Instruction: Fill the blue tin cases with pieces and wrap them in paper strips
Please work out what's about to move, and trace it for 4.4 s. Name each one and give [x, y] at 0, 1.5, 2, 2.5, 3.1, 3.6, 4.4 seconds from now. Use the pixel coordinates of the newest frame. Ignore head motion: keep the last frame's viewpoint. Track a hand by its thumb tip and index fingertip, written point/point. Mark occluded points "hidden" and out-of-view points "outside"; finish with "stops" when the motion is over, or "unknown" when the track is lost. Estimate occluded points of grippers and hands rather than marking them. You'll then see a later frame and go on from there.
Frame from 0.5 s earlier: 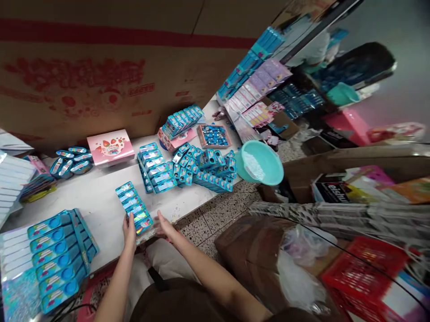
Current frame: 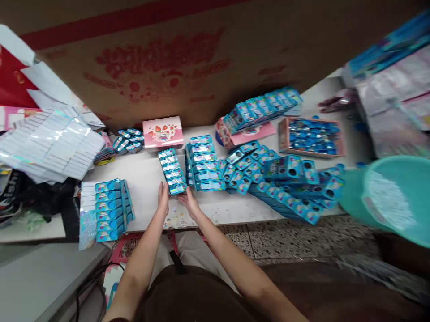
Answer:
white sheet with holographic paper strips: [88, 215] [29, 280] [65, 294] [33, 261] [37, 250] [48, 245] [60, 204]
left hand: [167, 184]/[165, 182] [17, 293]/outside [14, 306]/[24, 297] outside/[13, 258] outside/[7, 253] outside/[13, 253] [76, 218]/[79, 209]
right hand: [186, 187]/[181, 188] [46, 281]/[50, 280] [43, 290]/[41, 292] [22, 261]/[10, 253] [15, 256]/[5, 246] [20, 257]/[12, 253] [103, 244]/[110, 240]

